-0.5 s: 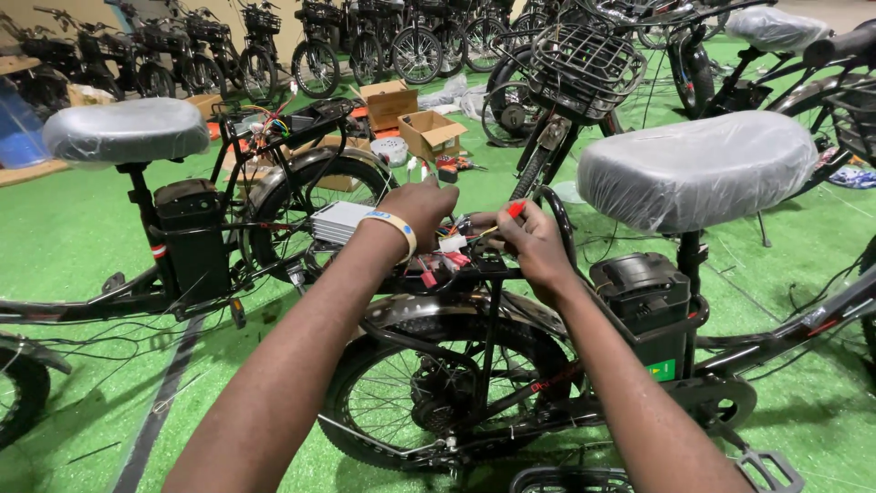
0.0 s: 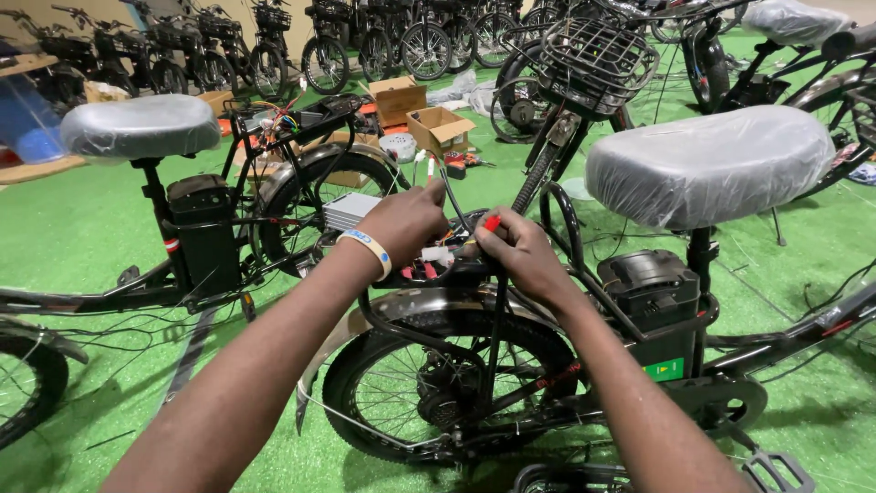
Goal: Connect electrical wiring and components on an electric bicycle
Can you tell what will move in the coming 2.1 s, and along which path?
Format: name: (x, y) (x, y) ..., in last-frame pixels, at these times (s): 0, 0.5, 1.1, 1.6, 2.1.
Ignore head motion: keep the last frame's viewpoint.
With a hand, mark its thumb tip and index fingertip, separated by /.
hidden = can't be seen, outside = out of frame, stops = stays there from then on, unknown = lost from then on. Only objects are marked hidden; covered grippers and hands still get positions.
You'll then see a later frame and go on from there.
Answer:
red wire connector: (491, 223) (509, 212) (489, 224) (491, 218) (494, 215)
left hand: (427, 241)/(432, 243) (422, 234)/(418, 231) (446, 221)/(445, 222) (456, 222)/(464, 208) (448, 228)/(453, 220)
right hand: (472, 233)/(470, 232) (491, 217)/(490, 219) (474, 231)/(469, 220) (477, 227)/(475, 213) (480, 221)/(476, 209)

